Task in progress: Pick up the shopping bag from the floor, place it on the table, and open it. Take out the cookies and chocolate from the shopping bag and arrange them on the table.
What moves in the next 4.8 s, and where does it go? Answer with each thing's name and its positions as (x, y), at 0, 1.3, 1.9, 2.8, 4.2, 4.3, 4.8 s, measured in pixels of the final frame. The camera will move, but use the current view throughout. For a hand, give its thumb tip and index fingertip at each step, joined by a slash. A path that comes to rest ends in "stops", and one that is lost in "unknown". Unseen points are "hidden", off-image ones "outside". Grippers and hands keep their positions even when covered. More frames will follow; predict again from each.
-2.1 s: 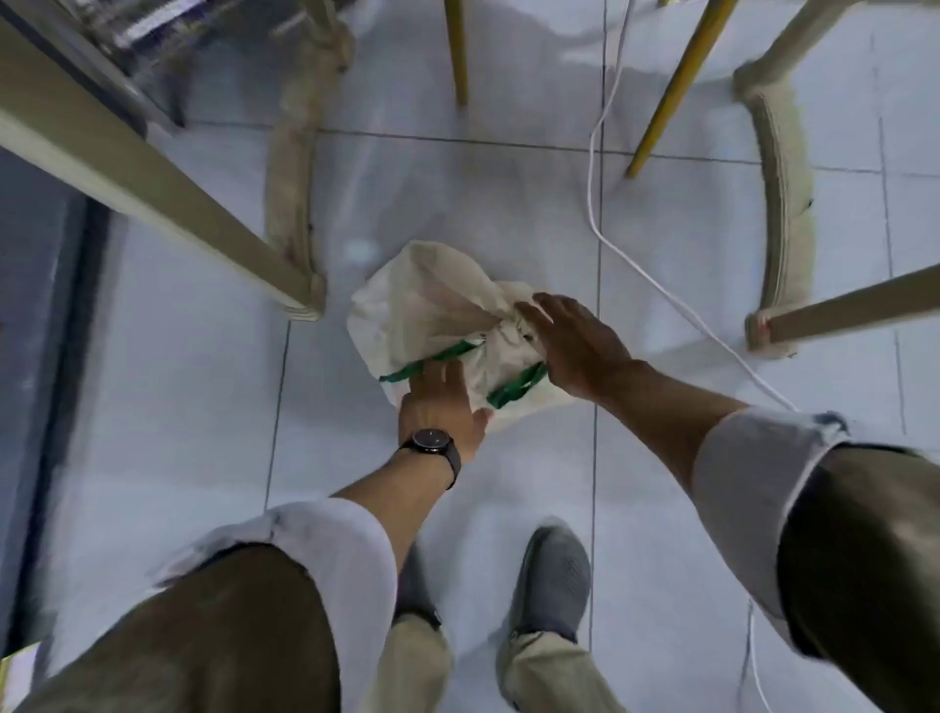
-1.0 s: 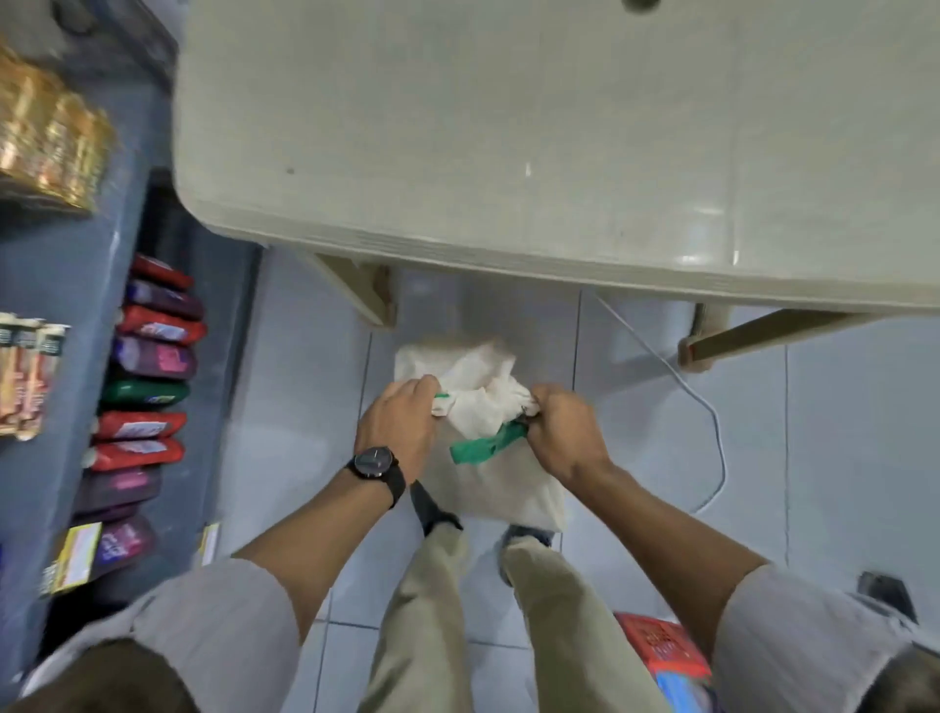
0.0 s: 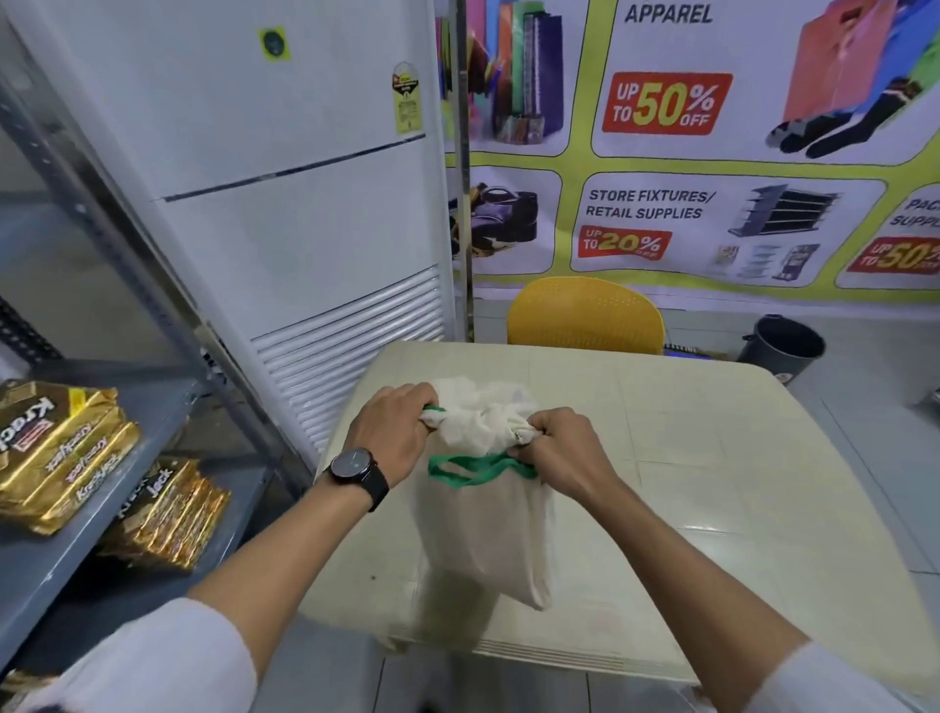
cream cloth bag with green handles: (482, 485) (479, 450) (480, 463) (466, 461) (480, 459) (483, 463) (480, 467)
left hand: (423, 413)/(425, 412) (374, 442)/(375, 444) (446, 450)/(433, 460) (392, 441)/(363, 436) (464, 460)/(454, 445) (455, 458)/(449, 454) (449, 528)/(438, 526)
right hand: (517, 453)/(532, 459) (554, 384)/(558, 395) (522, 428)/(521, 432) (489, 493)/(500, 450) (504, 443)/(492, 443) (510, 444)/(503, 444) (545, 516)/(550, 518)

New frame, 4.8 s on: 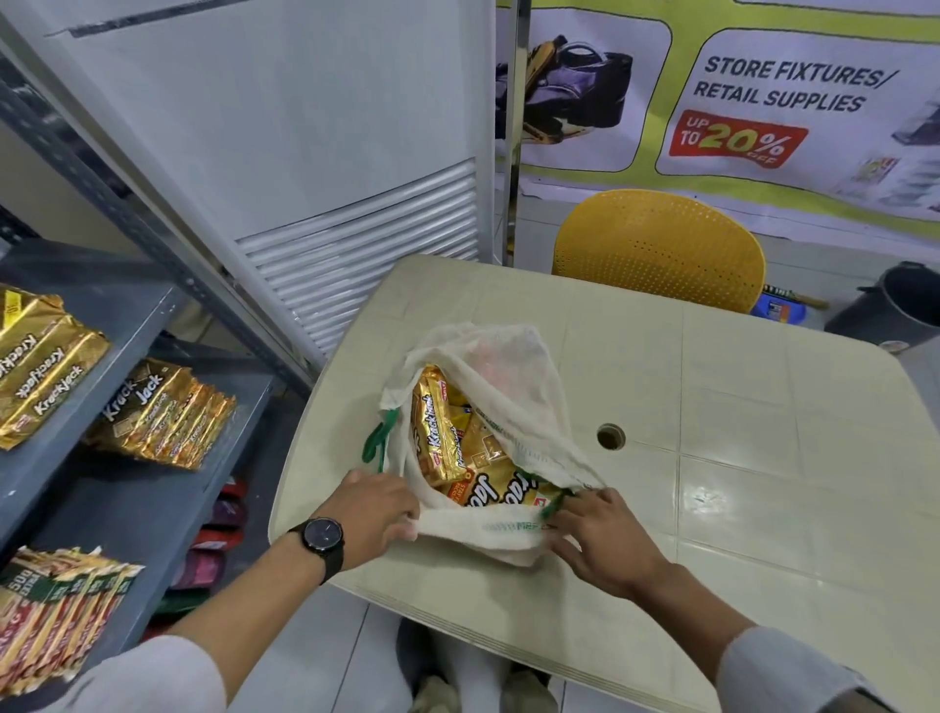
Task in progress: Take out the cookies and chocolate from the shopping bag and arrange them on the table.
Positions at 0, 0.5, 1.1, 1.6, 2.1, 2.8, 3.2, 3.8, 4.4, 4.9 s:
gold Krack Jack biscuit pack: (435, 426) (435, 426) (437, 423) (441, 432) (450, 442) (477, 450) (698, 446) (820, 500) stops
gold Krack Jack biscuit pack: (496, 473) (496, 473) (496, 473) (496, 473) (496, 473) (496, 473) (496, 473) (496, 473) (496, 473) (484, 442)
left hand: (426, 525)/(417, 512) (406, 376)/(403, 358) (414, 466)/(422, 465) (425, 467)/(441, 455) (446, 495)/(434, 490) (461, 522)/(435, 480) (665, 520)/(678, 463) (804, 560)/(794, 502) (578, 455)/(577, 413) (439, 475)/(445, 464)
right hand: (547, 529)/(553, 527) (515, 395)/(541, 346) (444, 389)/(446, 363) (421, 416)/(430, 378) (448, 440)/(481, 391) (556, 463)/(560, 454) (767, 527)/(781, 485) (874, 545)/(867, 523) (650, 435)/(655, 400) (497, 442)/(501, 424)

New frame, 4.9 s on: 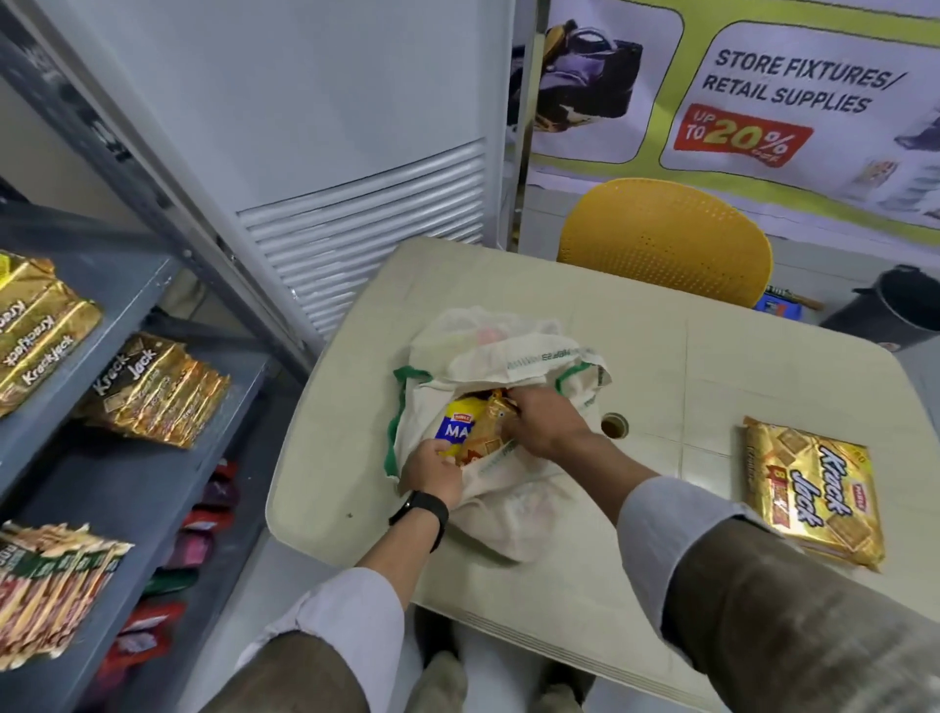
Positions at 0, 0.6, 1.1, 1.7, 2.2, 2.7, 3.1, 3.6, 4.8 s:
cream cloth bag with green handles: (496, 429) (493, 410) stops
gold Krack Jack biscuit pack: (491, 426) (487, 393) (501, 390) (664, 268) (917, 668) outside (810, 562) stops
yellow Marie biscuit packet: (460, 425) (460, 425) (460, 425) (460, 425) (460, 425) (460, 425) (460, 425) (501, 414) (475, 364)
left hand: (444, 459)/(449, 447) (442, 402)/(443, 415) (453, 389)/(455, 400) (582, 223)/(562, 218) (757, 556)/(748, 572) (774, 583)/(764, 573) (732, 506)/(695, 483) (478, 394)/(480, 382) (412, 339)/(422, 344)
right hand: (505, 426)/(507, 408) (522, 364)/(530, 364) (535, 370)/(552, 384) (719, 261)/(735, 247) (875, 600)/(871, 622) (880, 618)/(870, 621) (844, 529)/(873, 526) (537, 388)/(537, 372) (485, 356)/(510, 323)

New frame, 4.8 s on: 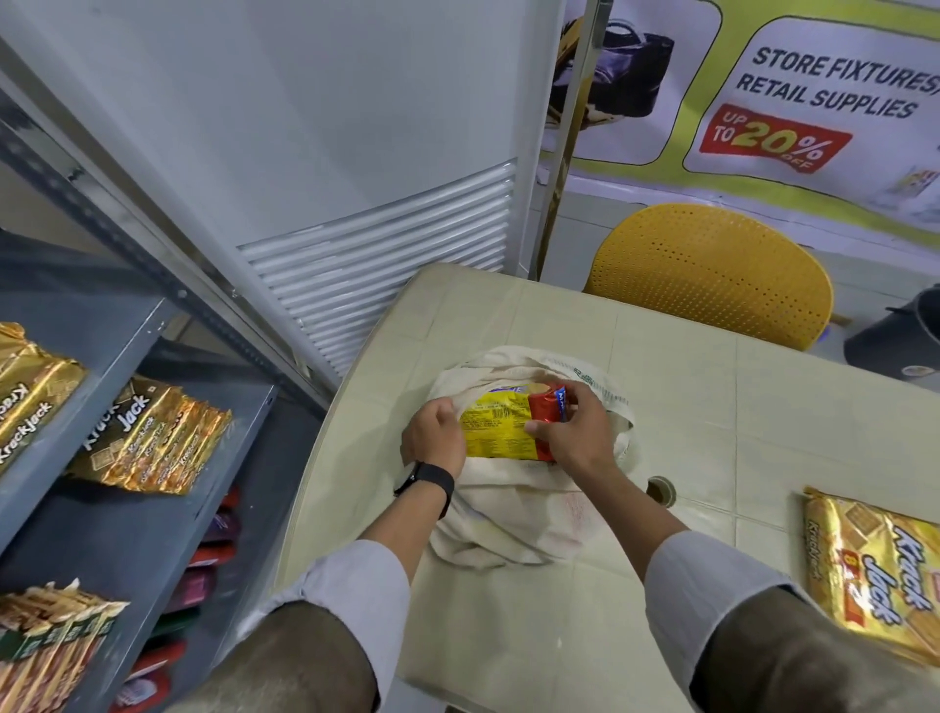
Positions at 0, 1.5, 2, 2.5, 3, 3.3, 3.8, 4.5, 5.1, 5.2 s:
yellow Marie biscuit packet: (508, 425) (665, 453) (726, 507) (735, 512) stops
yellow Marie biscuit packet: (539, 441) (539, 441) (539, 441) (539, 441) (539, 441) (539, 441) (522, 521) (529, 508) (643, 435) (691, 480)
left hand: (441, 406)/(451, 407) (655, 486)/(653, 471) (712, 565)/(717, 524) (557, 475)/(560, 451) (470, 523)/(466, 520) (471, 543)/(466, 539) (486, 522)/(477, 517) (498, 504)/(486, 489) (626, 461)/(585, 395) (667, 496)/(623, 425)
right hand: (525, 428)/(552, 386) (733, 493)/(725, 467) (793, 523)/(772, 508) (656, 482)/(642, 445) (571, 553)/(553, 538) (581, 603)/(569, 589) (568, 520)/(574, 517) (576, 507)/(577, 492) (701, 484)/(728, 447) (734, 540)/(756, 493)

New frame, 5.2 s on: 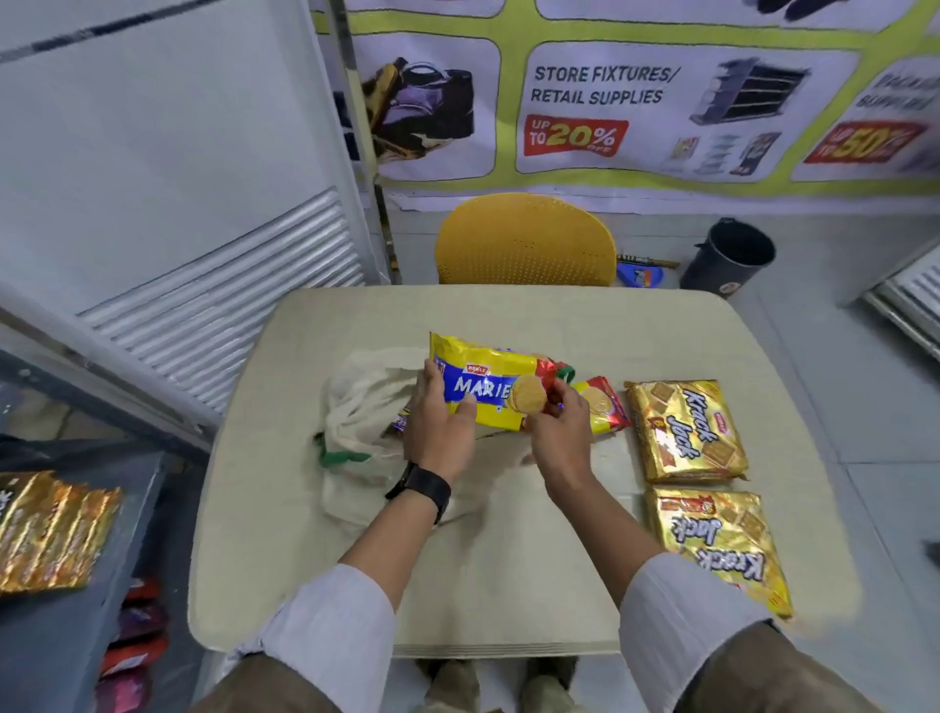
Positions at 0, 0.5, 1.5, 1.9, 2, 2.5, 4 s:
yellow Marie biscuit packet: (492, 384) (401, 491) (392, 440) (573, 517) (575, 522) (569, 525) (514, 514)
left hand: (465, 395)/(427, 357) (367, 509)/(323, 486) (368, 474)/(358, 438) (543, 540)/(525, 511) (544, 544)/(523, 516) (509, 518)/(485, 500) (350, 411)/(321, 379)
right hand: (530, 416)/(539, 379) (453, 509)/(431, 459) (457, 448)/(466, 405) (614, 534)/(610, 508) (616, 537)/(610, 514) (594, 523)/(602, 493) (413, 398)/(429, 363)

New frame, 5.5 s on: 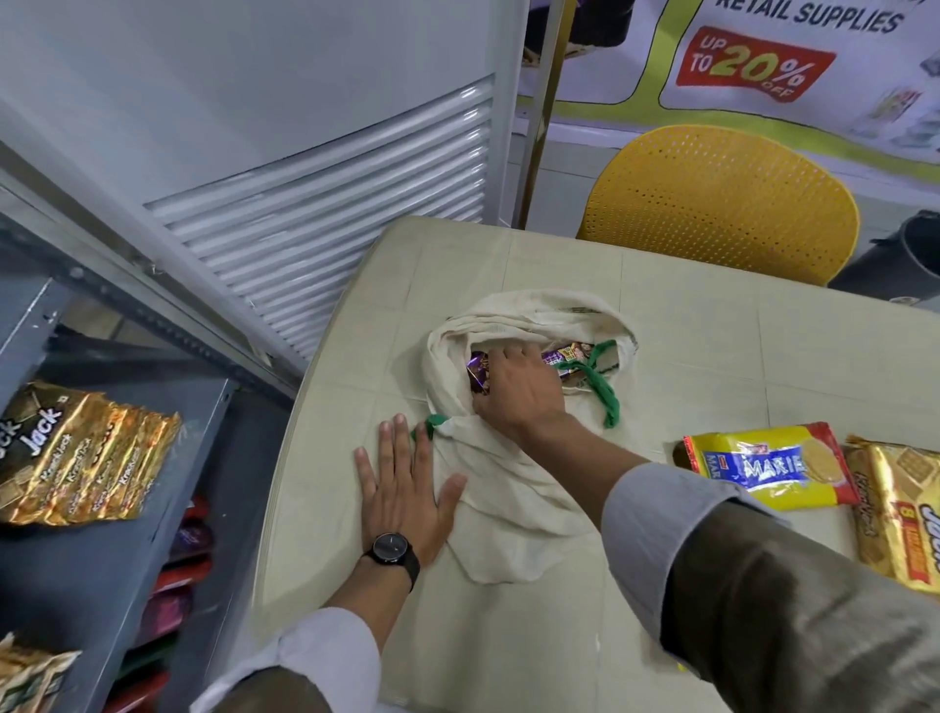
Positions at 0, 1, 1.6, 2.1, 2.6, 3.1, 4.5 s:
purple chocolate snack pack: (485, 372) (546, 370) (531, 347) (632, 633) (641, 657) (642, 629) (642, 629)
purple chocolate snack pack: (570, 357) (570, 357) (570, 357) (570, 357) (570, 357) (533, 382) (585, 622)
right hand: (483, 394)/(496, 365) (561, 382)/(558, 348) (556, 382)/(519, 321) (618, 673)/(593, 668) (620, 636)/(581, 581) (551, 373)/(538, 365) (556, 660)/(531, 633)

